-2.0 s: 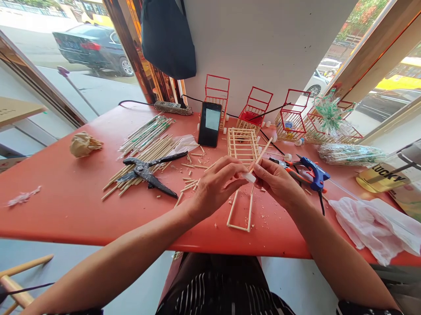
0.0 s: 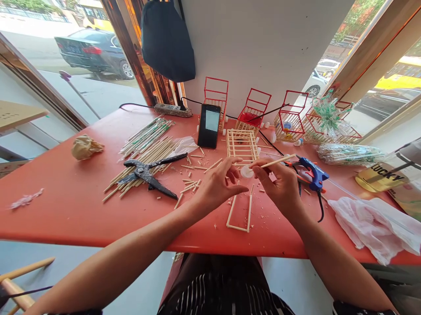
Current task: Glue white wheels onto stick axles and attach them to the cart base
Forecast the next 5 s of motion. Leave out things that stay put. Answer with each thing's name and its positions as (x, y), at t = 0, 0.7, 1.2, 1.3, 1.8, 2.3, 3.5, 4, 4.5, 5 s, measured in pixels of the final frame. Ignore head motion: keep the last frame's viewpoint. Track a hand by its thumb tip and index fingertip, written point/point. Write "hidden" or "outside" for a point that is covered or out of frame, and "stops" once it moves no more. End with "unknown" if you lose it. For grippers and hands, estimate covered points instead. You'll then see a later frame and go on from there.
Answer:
wooden stick axle: (272, 164) (250, 180) (254, 179) (254, 179) (243, 178) (241, 183) stops
white plastic cap wheel: (247, 172) (254, 157) (252, 149) (251, 147) (236, 154) (235, 156) (236, 157) stops
left hand: (247, 186)/(243, 163) (255, 185)/(250, 193) (250, 191)/(241, 199) (242, 176)/(236, 180) (232, 155)/(233, 146) (237, 159)/(237, 154) (239, 162)/(235, 155) (238, 164)/(239, 152) (236, 163)/(241, 157) (236, 162)/(240, 158)
right hand: (254, 167)/(250, 170) (251, 174)/(239, 164) (253, 171)/(241, 157) (253, 172)/(240, 157) (244, 181)/(227, 164) (242, 180)/(225, 167) (234, 179)/(230, 184) stops

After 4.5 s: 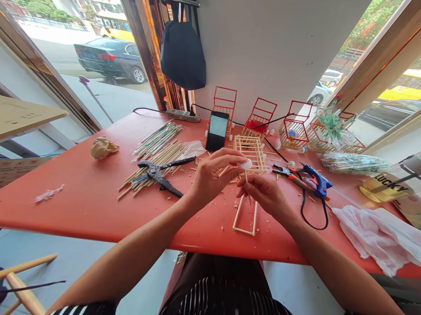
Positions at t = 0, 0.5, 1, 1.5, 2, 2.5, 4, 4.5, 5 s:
wooden stick axle: (248, 186) (247, 187) (247, 187) (247, 193) (253, 206) (280, 174) (332, 155) (300, 163) (265, 176)
white plastic cap wheel: (245, 164) (244, 165) (244, 166) (242, 170) (247, 183) (289, 143) (362, 122) (316, 133) (265, 155)
left hand: (246, 168)/(250, 163) (245, 167)/(249, 164) (244, 168)/(249, 164) (245, 168)/(248, 148) (236, 155)/(236, 158) (199, 127)/(195, 135) (219, 150)/(212, 155) (215, 148)/(214, 157) (247, 173)/(250, 146)
right hand: (242, 184)/(239, 189) (242, 184)/(239, 190) (243, 185)/(238, 190) (243, 192)/(234, 199) (257, 205)/(244, 218) (283, 167)/(273, 173) (333, 147)/(322, 150) (301, 156)/(289, 160) (260, 175)/(254, 176)

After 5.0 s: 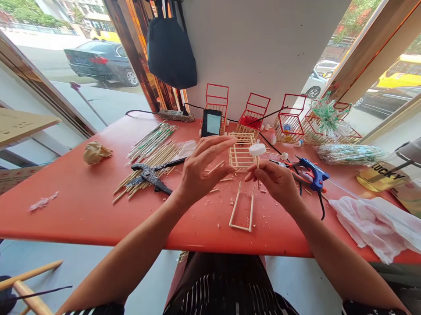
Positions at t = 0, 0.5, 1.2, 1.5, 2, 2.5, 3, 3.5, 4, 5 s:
wooden stick axle: (258, 171) (249, 178) (248, 179) (248, 179) (248, 181) (247, 181) (250, 180) (265, 173) (270, 169) (264, 173)
white plastic cap wheel: (257, 150) (244, 159) (240, 161) (239, 161) (240, 161) (239, 161) (237, 161) (238, 173) (244, 176) (243, 183)
left hand: (238, 169)/(239, 141) (245, 167)/(245, 148) (246, 170)/(245, 155) (246, 168)/(245, 155) (245, 167)/(245, 158) (244, 167)/(243, 158) (236, 158)/(239, 155) (243, 164)/(246, 170) (246, 184)/(248, 171) (247, 194)/(248, 180)
right hand: (253, 170)/(247, 172) (244, 178)/(240, 180) (243, 179)/(239, 182) (243, 179)/(239, 184) (241, 179)/(238, 182) (241, 180)/(238, 185) (246, 177)/(243, 169) (254, 172)/(249, 173) (253, 172)/(247, 175) (252, 175)/(250, 184)

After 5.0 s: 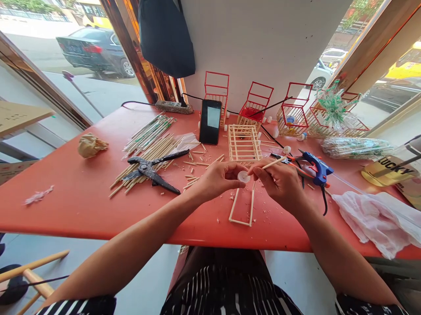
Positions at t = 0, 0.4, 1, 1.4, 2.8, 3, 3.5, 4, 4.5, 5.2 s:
wooden stick axle: (266, 166) (264, 168) (267, 165) (262, 170) (254, 178) (253, 179) (252, 183) (252, 182) (252, 183) (249, 185)
white plastic cap wheel: (244, 177) (244, 179) (247, 182) (246, 185) (244, 195) (244, 196) stops
left hand: (247, 188)/(249, 174) (248, 191)/(250, 176) (252, 195)/(255, 178) (250, 199)/(251, 186) (240, 204)/(244, 197) (240, 203)/(243, 197) stops
right hand: (253, 169)/(251, 178) (253, 170)/(248, 180) (256, 168)/(254, 180) (251, 175)/(248, 184) (246, 185)/(246, 187) (245, 186)/(244, 189) (247, 188)/(245, 194) (247, 188)/(246, 194) (245, 189)/(246, 193) (243, 190)/(248, 195)

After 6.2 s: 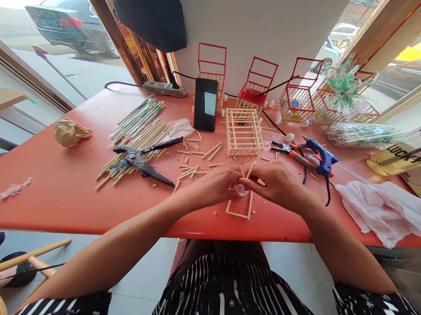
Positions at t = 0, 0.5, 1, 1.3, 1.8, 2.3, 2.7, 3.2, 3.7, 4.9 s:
wooden stick axle: (249, 175) (250, 174) (249, 176) (250, 174) (262, 165) (263, 165) (262, 166) (262, 165) (263, 161) (262, 158)
white plastic cap wheel: (241, 189) (241, 189) (241, 192) (242, 190) (242, 180) (242, 177) (243, 179) (243, 177) (244, 172) (247, 176)
left hand: (239, 190)/(243, 192) (238, 192)/(244, 191) (236, 194)/(238, 193) (238, 192)/(245, 190) (245, 191)/(253, 172) (244, 189)/(250, 176) (245, 189)/(249, 179) (247, 189)/(250, 176) (248, 184)/(248, 171) (246, 189)/(254, 170)
right hand: (240, 180)/(248, 185) (240, 180)/(246, 183) (240, 182)/(245, 186) (241, 181)/(246, 184) (247, 171)/(250, 174) (248, 170)/(252, 175) (248, 172)/(251, 176) (249, 171)/(252, 176) (252, 166)/(253, 173) (251, 165)/(252, 171)

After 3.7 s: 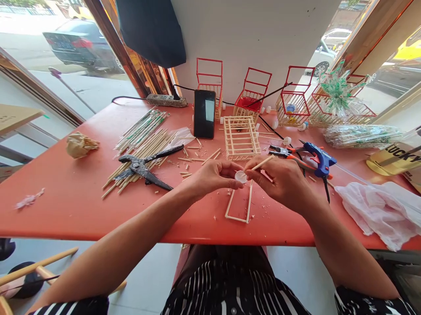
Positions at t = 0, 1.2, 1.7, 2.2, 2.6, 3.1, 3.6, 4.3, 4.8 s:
wooden stick axle: (258, 165) (257, 163) (254, 166) (270, 155) (269, 150) (264, 153) (273, 148) (247, 167) (264, 156)
white plastic cap wheel: (241, 177) (244, 180) (242, 182) (247, 183) (258, 172) (250, 175) (254, 178) (243, 186) (246, 176)
left hand: (246, 188)/(246, 175) (244, 193)/(252, 174) (249, 190)/(249, 180) (246, 196)/(251, 175) (252, 183)/(248, 168) (252, 179)/(248, 169) (254, 182)/(250, 159) (244, 173)/(250, 163) (251, 189)/(249, 167)
right hand: (248, 171)/(249, 178) (247, 170)/(249, 176) (244, 173)/(248, 180) (254, 161)/(257, 170) (263, 144)/(266, 162) (257, 149)/(260, 164) (256, 155)/(261, 165) (239, 174)/(250, 181) (252, 162)/(259, 172)

